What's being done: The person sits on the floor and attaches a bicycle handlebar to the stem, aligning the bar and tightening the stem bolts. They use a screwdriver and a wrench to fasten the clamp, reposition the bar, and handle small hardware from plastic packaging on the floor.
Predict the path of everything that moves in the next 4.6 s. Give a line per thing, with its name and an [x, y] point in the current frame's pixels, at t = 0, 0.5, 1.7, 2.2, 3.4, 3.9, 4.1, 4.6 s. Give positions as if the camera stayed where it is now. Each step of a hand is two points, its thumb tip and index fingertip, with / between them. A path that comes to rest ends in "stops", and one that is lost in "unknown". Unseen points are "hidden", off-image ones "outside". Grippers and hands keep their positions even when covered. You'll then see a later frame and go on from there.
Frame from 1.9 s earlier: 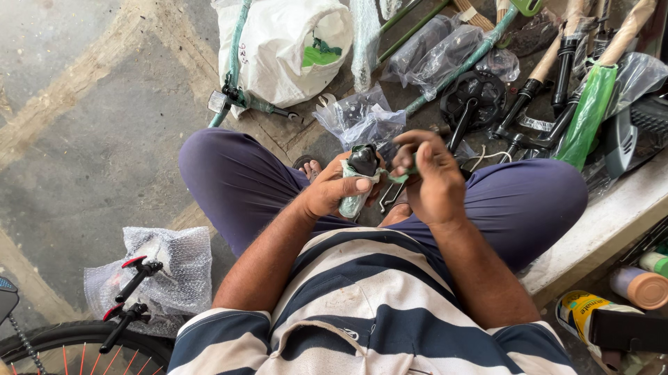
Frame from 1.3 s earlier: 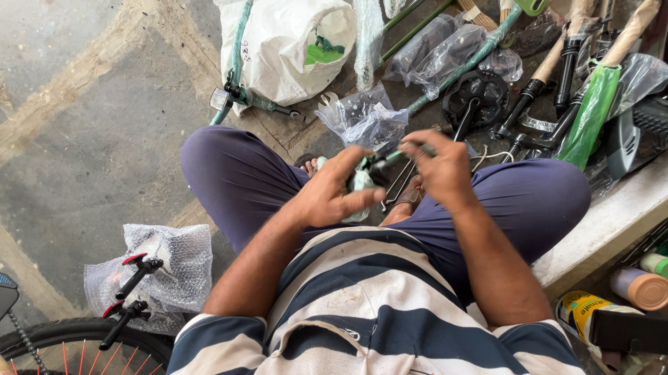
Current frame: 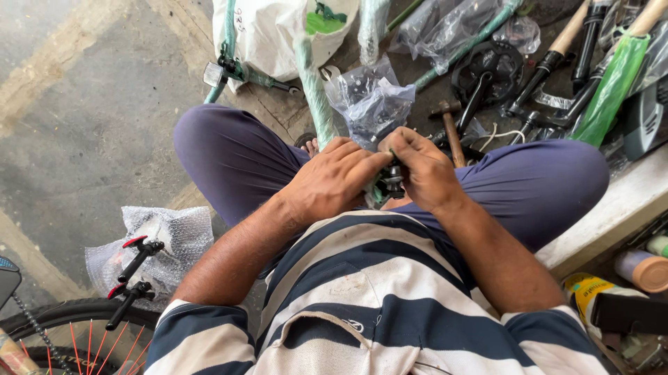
wrapped bicycle stem with black clamp: [330, 135] [348, 156] [293, 133] [314, 84] [285, 71] [287, 78] [288, 79] [330, 73]
small green-handled screwdriver: [394, 158] [395, 141] [450, 133] [394, 89] [339, 57] hidden hidden hidden
left hand: [367, 195]/[387, 153] [374, 194]/[368, 144] [303, 120]/[298, 103] [284, 40]/[302, 42] [351, 88]/[338, 57] [350, 84]/[336, 53] [349, 87]/[336, 52] [340, 63]/[334, 60]
right hand: [399, 139]/[392, 149] [379, 143]/[376, 135] [460, 117]/[445, 121] [390, 72]/[384, 74] [347, 73]/[338, 46] [336, 70]/[337, 61] [336, 72]/[331, 59] [381, 87]/[378, 80]

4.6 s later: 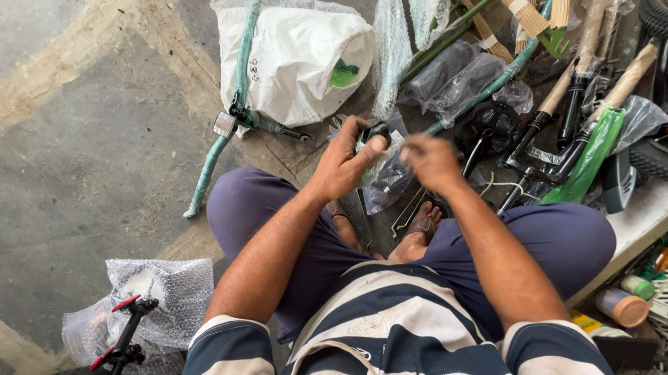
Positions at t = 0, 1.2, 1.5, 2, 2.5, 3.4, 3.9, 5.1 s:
wrapped bicycle stem with black clamp: [371, 151] [375, 156] [370, 153] [371, 153] [365, 147] [394, 187] [401, 180] [357, 209]
left hand: [385, 146]/[371, 135] [389, 178]/[380, 144] [388, 175]/[375, 139] [388, 179]/[380, 140] [380, 149]/[366, 139] [418, 198]/[409, 182] [423, 193]/[416, 179] [361, 207]/[353, 198]
right hand: [405, 151]/[400, 144] [422, 141]/[418, 138] [393, 164]/[378, 152] [409, 146]/[405, 141] [381, 116]/[376, 89] [384, 217]/[394, 202] [392, 220]/[396, 200] [468, 233]/[470, 229]

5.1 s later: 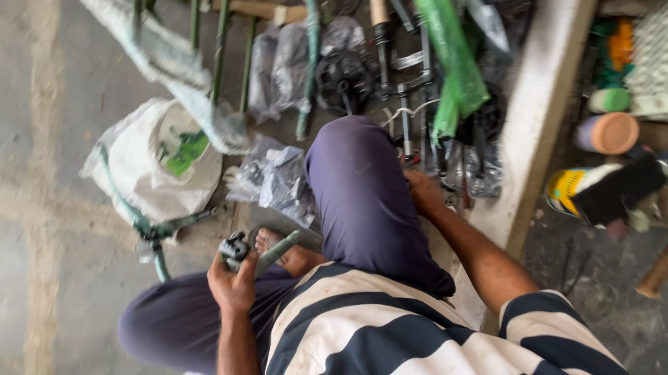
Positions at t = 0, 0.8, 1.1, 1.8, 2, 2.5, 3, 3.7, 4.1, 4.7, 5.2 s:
wrapped bicycle stem with black clamp: [250, 255] [213, 220] [206, 220] [220, 215] [227, 217] [230, 220] [219, 232] [199, 254] [172, 225] [79, 228] [118, 220]
teal plastic-wrapped handlebar: [313, 47] [313, 47] [307, 15] [308, 73] [315, 85] [285, 193] [200, 298] [126, 299] [167, 213] [239, 56] [289, 133]
left hand: [250, 253]/[243, 248] [219, 216]/[212, 219] [212, 215]/[208, 217] [227, 213]/[218, 212] [235, 215]/[224, 217] [258, 219]/[231, 205] [260, 216]/[238, 193] [139, 284]/[121, 229] [140, 240]/[138, 215] [94, 224]/[76, 217] [115, 214]/[87, 208]
right hand: [395, 179]/[397, 172] [279, 124]/[281, 107] [276, 120]/[286, 111] [321, 144]/[323, 139] [333, 181]/[342, 142] [284, 244]/[277, 211] [123, 372]/[132, 328] outside/[32, 364] [285, 243]/[283, 179] [400, 177]/[392, 161] [419, 207]/[419, 198]

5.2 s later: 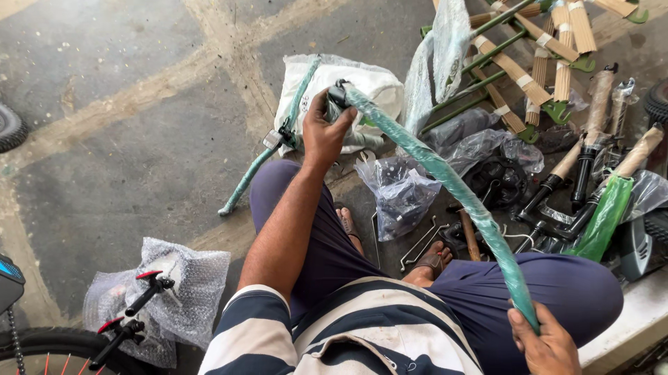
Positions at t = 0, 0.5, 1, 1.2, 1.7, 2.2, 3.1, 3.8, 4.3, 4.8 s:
wrapped bicycle stem with black clamp: [342, 115] [333, 113] [337, 116] [345, 119] [373, 133] [390, 146] [365, 140] [367, 140] [391, 153] [397, 156]
teal plastic-wrapped handlebar: [451, 179] [448, 181] [458, 185] [461, 190] [447, 207] [414, 179] [398, 161] stops
left hand: [351, 110]/[338, 90] [346, 112]/[331, 89] [349, 120]/[337, 90] [359, 124]/[342, 84] [378, 152]/[366, 97] [386, 161]/[383, 110] [374, 149]/[361, 101] [371, 152]/[358, 105] [381, 161]/[389, 120] [383, 169]/[398, 124]
right hand: [513, 313]/[509, 309] [514, 305]/[509, 303] [522, 308]/[528, 305] [515, 308]/[518, 303] [484, 303]/[476, 298] [449, 284]/[442, 284] [452, 314]/[461, 307] [462, 308]/[480, 291] [440, 299]/[452, 278] [434, 297]/[444, 280]

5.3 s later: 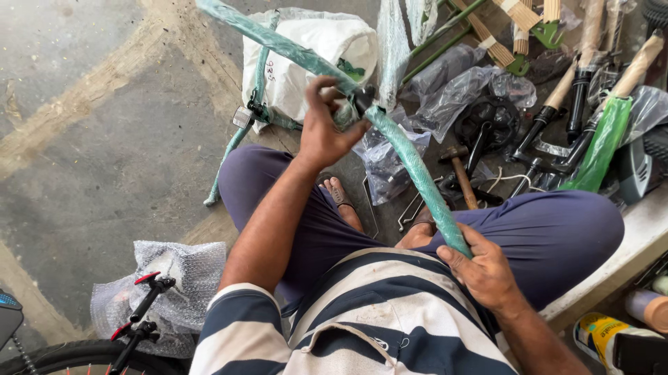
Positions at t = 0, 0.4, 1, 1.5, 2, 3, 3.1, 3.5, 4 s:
wrapped bicycle stem with black clamp: [350, 110] [351, 113] [277, 119] [289, 96] [295, 111] [301, 118] stops
teal plastic-wrapped handlebar: [368, 110] [364, 113] [323, 113] [344, 120] [348, 140] [354, 153] stops
hammer with wooden handle: [461, 177] [461, 177] [454, 163] [457, 158] [436, 130] [430, 142] [433, 147] [441, 159] [409, 166]
left hand: [367, 122]/[327, 75] [373, 126]/[352, 105] [345, 133]/[327, 117] [359, 131]/[342, 108] [361, 151]/[343, 139] [362, 159]/[346, 150] stops
right hand: [441, 251]/[438, 227] [439, 236]/[432, 226] [439, 164]/[453, 156] [448, 163]/[465, 148] [428, 132]/[430, 116] [419, 155]/[426, 129] [419, 157]/[427, 134] [419, 168]/[428, 146] [398, 178]/[399, 150]

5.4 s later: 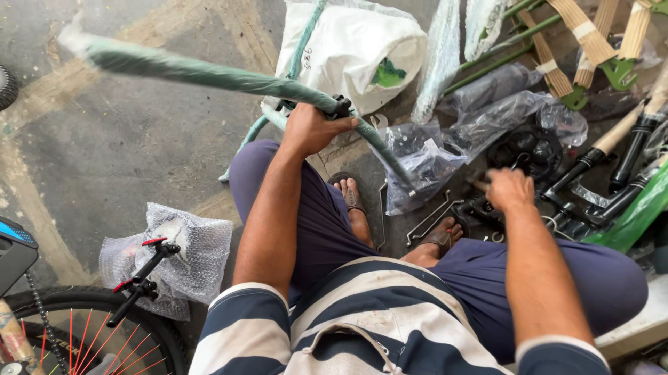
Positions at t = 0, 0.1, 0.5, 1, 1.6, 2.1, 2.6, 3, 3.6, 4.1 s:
wrapped bicycle stem with black clamp: [284, 122] [289, 118] [335, 141] [347, 143] [352, 141] [346, 125] [337, 148] [311, 187] [326, 196] [335, 202]
teal plastic-wrapped handlebar: [334, 105] [329, 102] [344, 113] [357, 122] [370, 127] [362, 116] [295, 81] [316, 111] [342, 124] [351, 133]
hammer with wooden handle: [496, 190] [510, 186] stops
left hand: [353, 124]/[341, 117] [353, 118]/[342, 111] [351, 109]/[359, 114] [350, 102]/[364, 127] [373, 144]/[373, 134] [367, 133]/[347, 103] [320, 100]/[313, 79] [332, 112]/[333, 108] [356, 121]/[354, 127] [366, 132]/[362, 130]
right hand: [481, 178]/[482, 163] [466, 149]/[479, 135] [447, 199]/[467, 195] [443, 224]/[465, 230] [442, 238]/[457, 250] [421, 251]/[429, 245] [424, 211]/[427, 201] [376, 235]/[362, 216] [383, 215]/[379, 208] [424, 223]/[424, 221]

